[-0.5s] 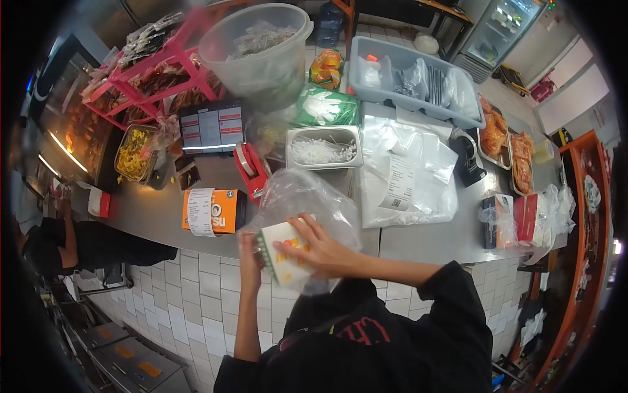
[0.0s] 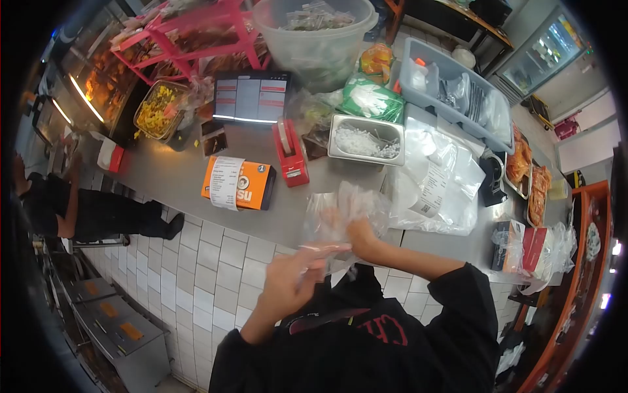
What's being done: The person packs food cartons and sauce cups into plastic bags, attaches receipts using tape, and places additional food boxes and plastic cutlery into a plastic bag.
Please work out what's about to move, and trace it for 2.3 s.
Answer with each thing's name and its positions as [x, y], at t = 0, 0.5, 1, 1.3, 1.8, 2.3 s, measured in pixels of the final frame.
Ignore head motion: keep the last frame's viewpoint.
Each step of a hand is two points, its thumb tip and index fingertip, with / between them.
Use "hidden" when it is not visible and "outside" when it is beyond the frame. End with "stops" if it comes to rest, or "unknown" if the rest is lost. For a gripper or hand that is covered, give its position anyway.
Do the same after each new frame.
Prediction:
clear plastic bag: [343, 221] [336, 216] [325, 229] [332, 235] [349, 235] [344, 239]
left hand: [320, 251]/[331, 239] [273, 194]/[283, 178] [278, 267]/[266, 249] [244, 252]/[237, 250] [263, 248]/[268, 253] [267, 254]/[273, 259]
right hand: [340, 240]/[318, 216] [404, 260]/[425, 244] [432, 77]/[434, 77] [418, 90]/[412, 86] [415, 76]/[416, 76] [439, 80]/[445, 80]

